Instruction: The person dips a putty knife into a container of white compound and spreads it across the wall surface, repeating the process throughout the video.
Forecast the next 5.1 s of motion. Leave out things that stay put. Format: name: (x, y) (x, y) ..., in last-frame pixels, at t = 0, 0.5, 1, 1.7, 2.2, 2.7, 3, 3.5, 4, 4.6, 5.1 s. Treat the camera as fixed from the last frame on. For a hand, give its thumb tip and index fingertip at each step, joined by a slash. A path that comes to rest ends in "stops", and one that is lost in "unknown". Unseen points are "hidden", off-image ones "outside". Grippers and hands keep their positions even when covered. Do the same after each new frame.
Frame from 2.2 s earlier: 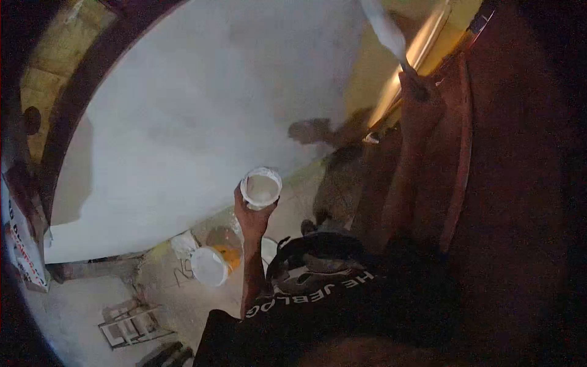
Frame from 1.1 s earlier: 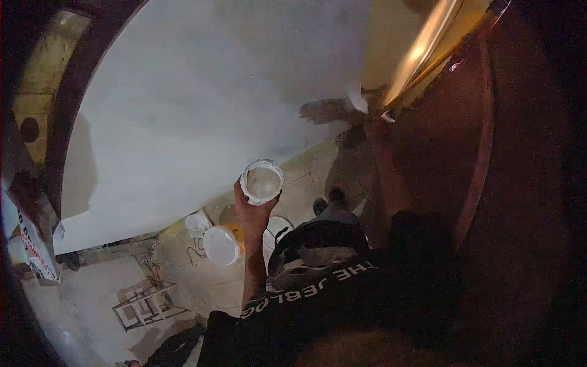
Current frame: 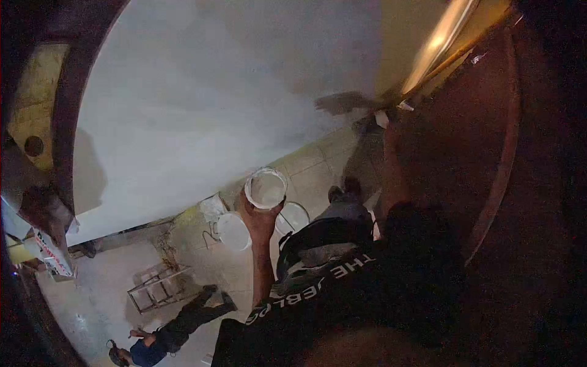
small white plastic container: (266, 189) (268, 189) (269, 188) (268, 191) (273, 193) (275, 194) (278, 186) (281, 181) (281, 178) (282, 174) (285, 175)
white-coated flat paintbrush: (383, 120) (375, 84) (375, 91) (387, 85) (375, 109) (380, 85) (383, 69) (433, 8) outside (425, 87) (400, 33)
left hand: (283, 195)/(251, 180) (285, 196)/(255, 179) (288, 196)/(256, 178) (288, 197)/(257, 182) (292, 199)/(264, 181) (294, 200)/(265, 182) (295, 194)/(269, 175) (298, 191)/(271, 169) (297, 186)/(271, 168) (296, 182)/(275, 165) (299, 184)/(275, 165)
right hand: (387, 111)/(391, 111) (375, 101)/(379, 101) (375, 111)/(373, 117) (377, 108)/(382, 108) (375, 116)/(377, 117) (385, 96)/(386, 100) (381, 86)/(386, 90) (448, 31)/(434, 38) (455, 34)/(454, 34) (430, 103)/(435, 106) (409, 63)/(408, 53)

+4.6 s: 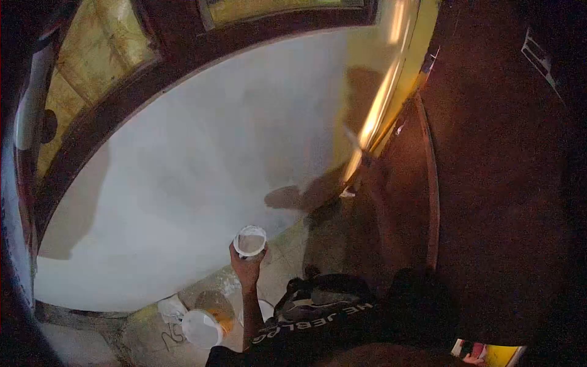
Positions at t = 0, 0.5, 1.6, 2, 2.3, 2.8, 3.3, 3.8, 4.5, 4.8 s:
small white plastic container: (250, 241) (253, 240) (250, 241) (250, 241) (248, 241) (230, 211) (234, 223) (238, 226) (232, 228) (224, 221)
white-coated flat paintbrush: (358, 147) (331, 105) (357, 143) (348, 104) (342, 180) (327, 187) (285, 242) (273, 237) (246, 233) (239, 235)
left hand: (264, 246)/(242, 234) (267, 246)/(243, 233) (264, 246)/(242, 235) (265, 245)/(242, 233) (263, 245)/(238, 233) (253, 218)/(206, 204) (256, 221)/(209, 215) (259, 222)/(205, 221) (254, 229)/(196, 227) (240, 224)/(183, 220)
right hand: (364, 157)/(369, 159) (341, 125)/(339, 120) (367, 156)/(369, 157) (359, 126)/(357, 125) (358, 191)/(361, 185) (384, 183)/(376, 177) (341, 253)/(326, 251) (311, 247)/(294, 245) (280, 233)/(260, 232) (276, 233)/(256, 231)

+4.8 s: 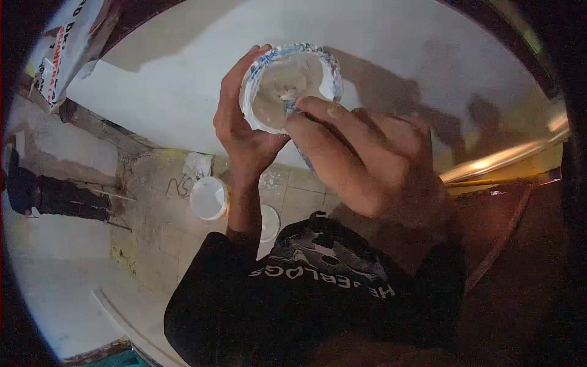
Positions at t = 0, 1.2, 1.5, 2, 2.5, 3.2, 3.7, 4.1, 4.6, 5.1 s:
small white plastic container: (290, 88) (343, 110) (401, 130) (405, 132) (392, 134) (394, 134) (392, 134) stops
white-coated flat paintbrush: (291, 108) (370, 117) (407, 143) (487, 156) (520, 122) (543, 123) (535, 103) (534, 100) (539, 118) (549, 124)
left hand: (304, 104)/(248, 57) (350, 118)/(333, 77) (400, 141)/(400, 106) (408, 148)/(404, 111) (399, 152)/(390, 119) (402, 151)/(391, 119) (400, 150)/(389, 118) (395, 148)/(384, 117) (400, 148)/(387, 117) (395, 149)/(384, 119)
right hand: (333, 144)/(313, 118) (384, 159)/(382, 137) (408, 171)/(419, 150) (492, 190)/(493, 189) (517, 149)/(517, 154) (539, 149)/(539, 151) (537, 132)/(539, 136) (536, 128)/(536, 134) (541, 139)/(539, 144) (548, 148)/(548, 151)

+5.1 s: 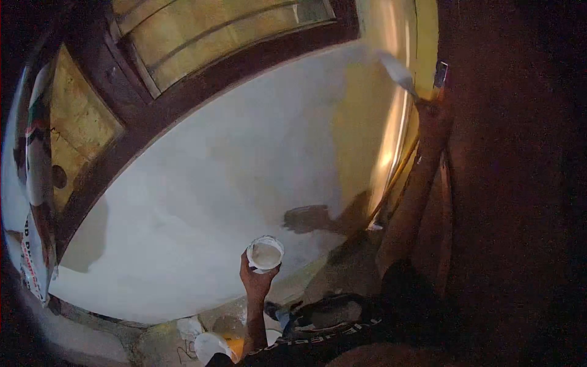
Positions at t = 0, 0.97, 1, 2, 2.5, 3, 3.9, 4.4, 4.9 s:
white-coated flat paintbrush: (402, 77) (361, 155) (361, 164) (355, 198) (347, 120) (345, 150) (348, 183) (339, 119) (354, 216)
right hand: (419, 100)/(424, 100) (372, 167)/(379, 170) (371, 174)/(379, 176) (356, 194)/(361, 190) (357, 141)/(357, 145) (352, 157)/(354, 164) (359, 185)/(358, 188) (351, 141)/(351, 146) (367, 214)/(367, 213)

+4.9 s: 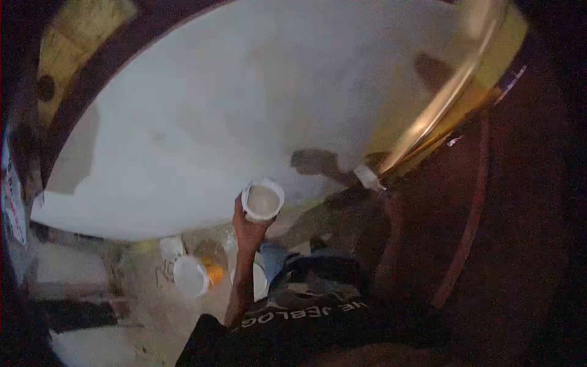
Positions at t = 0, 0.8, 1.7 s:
small white plastic container: (262, 200) (248, 188) (196, 161)
white-coated flat paintbrush: (371, 180) (287, 229) (202, 216)
left hand: (277, 211)/(250, 186) (269, 194)/(222, 169) (217, 165)/(145, 139)
right hand: (385, 184)/(385, 182) (310, 253)/(290, 246) (266, 231)/(224, 231)

